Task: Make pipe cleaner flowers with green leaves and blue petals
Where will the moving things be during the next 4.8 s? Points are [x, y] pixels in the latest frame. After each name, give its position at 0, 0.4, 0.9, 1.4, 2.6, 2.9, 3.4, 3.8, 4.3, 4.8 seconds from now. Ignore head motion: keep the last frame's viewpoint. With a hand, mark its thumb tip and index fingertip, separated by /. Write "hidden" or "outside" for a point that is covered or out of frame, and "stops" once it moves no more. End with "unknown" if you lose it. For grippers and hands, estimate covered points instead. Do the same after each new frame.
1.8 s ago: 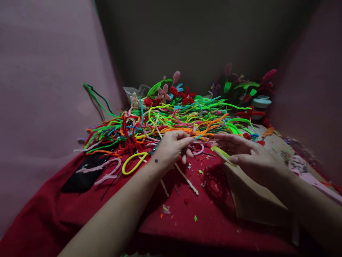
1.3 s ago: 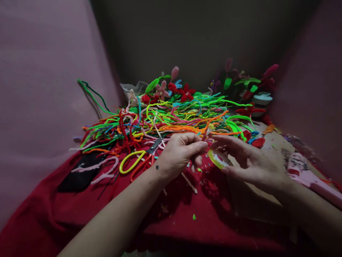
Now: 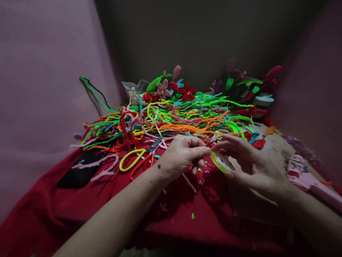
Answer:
small yellowish tape roll: [221, 163] [226, 166] hidden hidden hidden hidden hidden hidden [236, 162] [237, 163]
wire stem with yellow stamens: [206, 148] [206, 145] [204, 144] [217, 153] [219, 155] [217, 155] [219, 155] [222, 155] [224, 154] [223, 148]
left hand: [212, 150]/[208, 157] [213, 149]/[209, 156] [214, 147]/[213, 153] [223, 156]/[220, 166] [226, 158]/[231, 169] [222, 157]/[226, 167] [223, 158]/[226, 172] [227, 158]/[223, 171] [227, 159]/[222, 156] [221, 155]/[230, 153]
right hand: [225, 171]/[221, 139] [218, 161]/[212, 164] [228, 151]/[223, 156] [224, 151]/[222, 159] [226, 151]/[224, 166] [226, 150]/[221, 160] [226, 150]/[223, 161] [225, 152]/[222, 161] [228, 150]/[228, 155] [225, 151]/[220, 154]

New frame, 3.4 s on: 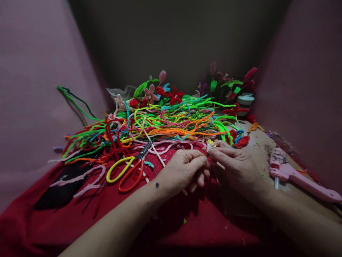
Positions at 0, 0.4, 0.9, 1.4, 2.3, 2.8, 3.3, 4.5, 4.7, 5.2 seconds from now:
wire stem with yellow stamens: [205, 156] [207, 157] [210, 156] [208, 150] [210, 157] [208, 149] [209, 154] [211, 154] [209, 153] [206, 152]
left hand: [208, 160]/[212, 173] [211, 160]/[209, 172] [212, 160]/[208, 157] [206, 157]/[215, 154] [210, 159]/[205, 161] [209, 159]/[211, 154] [211, 153]/[210, 161] [214, 156]/[215, 159] [211, 154]/[211, 161] [209, 151]/[208, 158]
right hand: [211, 151]/[209, 162] [210, 154]/[208, 163] [212, 151]/[213, 156] [209, 152]/[206, 156] [214, 157]/[211, 154] [212, 151]/[211, 148] [212, 154]/[207, 151] [215, 150]/[214, 150] stops

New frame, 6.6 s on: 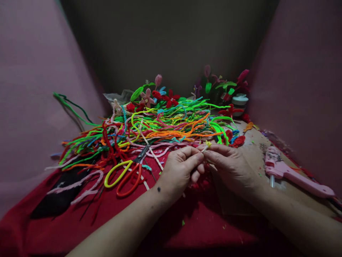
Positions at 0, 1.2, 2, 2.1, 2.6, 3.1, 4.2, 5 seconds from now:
wire stem with yellow stamens: [201, 153] [200, 160] [202, 160] [203, 159] [206, 152] [206, 145] [203, 145] [204, 147]
left hand: [204, 154]/[205, 163] [205, 137]/[207, 145] [215, 143]/[224, 148] [215, 145]/[220, 152] [216, 132]/[209, 132] [210, 146]/[207, 155] [206, 145]/[204, 154] [206, 149]/[206, 157]
right hand: [206, 153]/[204, 154] [207, 147]/[203, 150] [204, 151]/[197, 148] [204, 153]/[198, 151] [211, 143]/[210, 146] [212, 142]/[209, 145] [207, 144]/[203, 141] [206, 145]/[202, 143]

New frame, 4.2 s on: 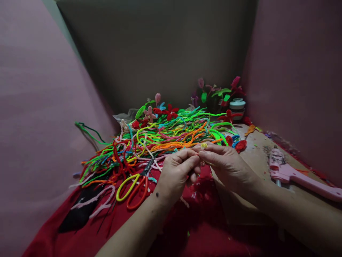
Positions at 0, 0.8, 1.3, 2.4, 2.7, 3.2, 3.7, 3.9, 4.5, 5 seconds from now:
wire stem with yellow stamens: [197, 156] [199, 157] [199, 158] [197, 160] [198, 160] [199, 161] [199, 161] [201, 161] [198, 164] [198, 161]
left hand: [199, 156]/[199, 164] [201, 159]/[202, 166] [198, 161]/[203, 167] [203, 164]/[205, 166] [202, 161]/[203, 169] [202, 167]/[205, 167] [200, 162]/[204, 170] [202, 164]/[206, 172] [199, 160]/[201, 168] [202, 165]/[203, 169]
right hand: [201, 155]/[196, 153] [200, 156]/[197, 154] [202, 156]/[200, 163] [201, 158]/[196, 155] [201, 159]/[194, 163] [201, 159]/[194, 155] [203, 161]/[195, 159] [204, 161]/[198, 161] [202, 161]/[194, 157] [203, 160]/[198, 157]

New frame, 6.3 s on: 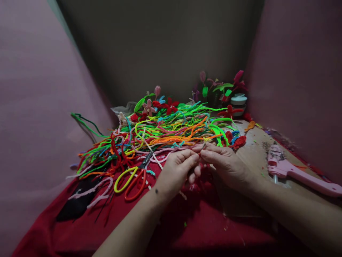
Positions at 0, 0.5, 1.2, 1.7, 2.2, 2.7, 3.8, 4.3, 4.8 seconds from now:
small yellowish tape roll: [212, 166] [207, 163] [206, 164] [204, 157] [205, 163] [209, 164] [216, 164] stops
wire stem with yellow stamens: [199, 155] [199, 155] [198, 154] [193, 155] [193, 157] [187, 152] [192, 172] [189, 176] [188, 173]
left hand: [200, 158]/[203, 164] [199, 157]/[201, 164] [199, 156]/[200, 164] [193, 156]/[197, 159] [194, 154]/[197, 161] [192, 151]/[195, 158] [177, 161]/[181, 160] [138, 177]/[136, 175] unknown
right hand: [203, 153]/[197, 156] [204, 155]/[193, 153] [200, 155]/[198, 164] [203, 154]/[198, 153] [200, 157]/[199, 158] [201, 155]/[196, 162] [208, 154]/[201, 163] [210, 154]/[202, 162] [211, 152]/[201, 160]

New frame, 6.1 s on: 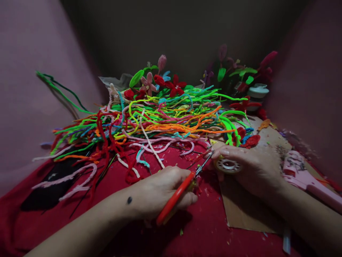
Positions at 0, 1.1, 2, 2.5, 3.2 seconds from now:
small yellowish tape roll: [228, 164] [229, 163] [233, 163] [235, 165] [233, 169]
wire stem with yellow stamens: [203, 158] [191, 171] [203, 149] [207, 154] hidden
red and yellow handled scissors: [187, 184] [138, 174] [134, 172] stops
left hand: [196, 200]/[189, 204] [136, 176]/[138, 173] [207, 151]/[202, 154] [207, 155]/[204, 155] [216, 164]/[220, 157]
right hand: [221, 154]/[215, 162] [222, 151]/[214, 157] [224, 151]/[212, 153] [227, 152]/[217, 157] [224, 160]/[220, 165]

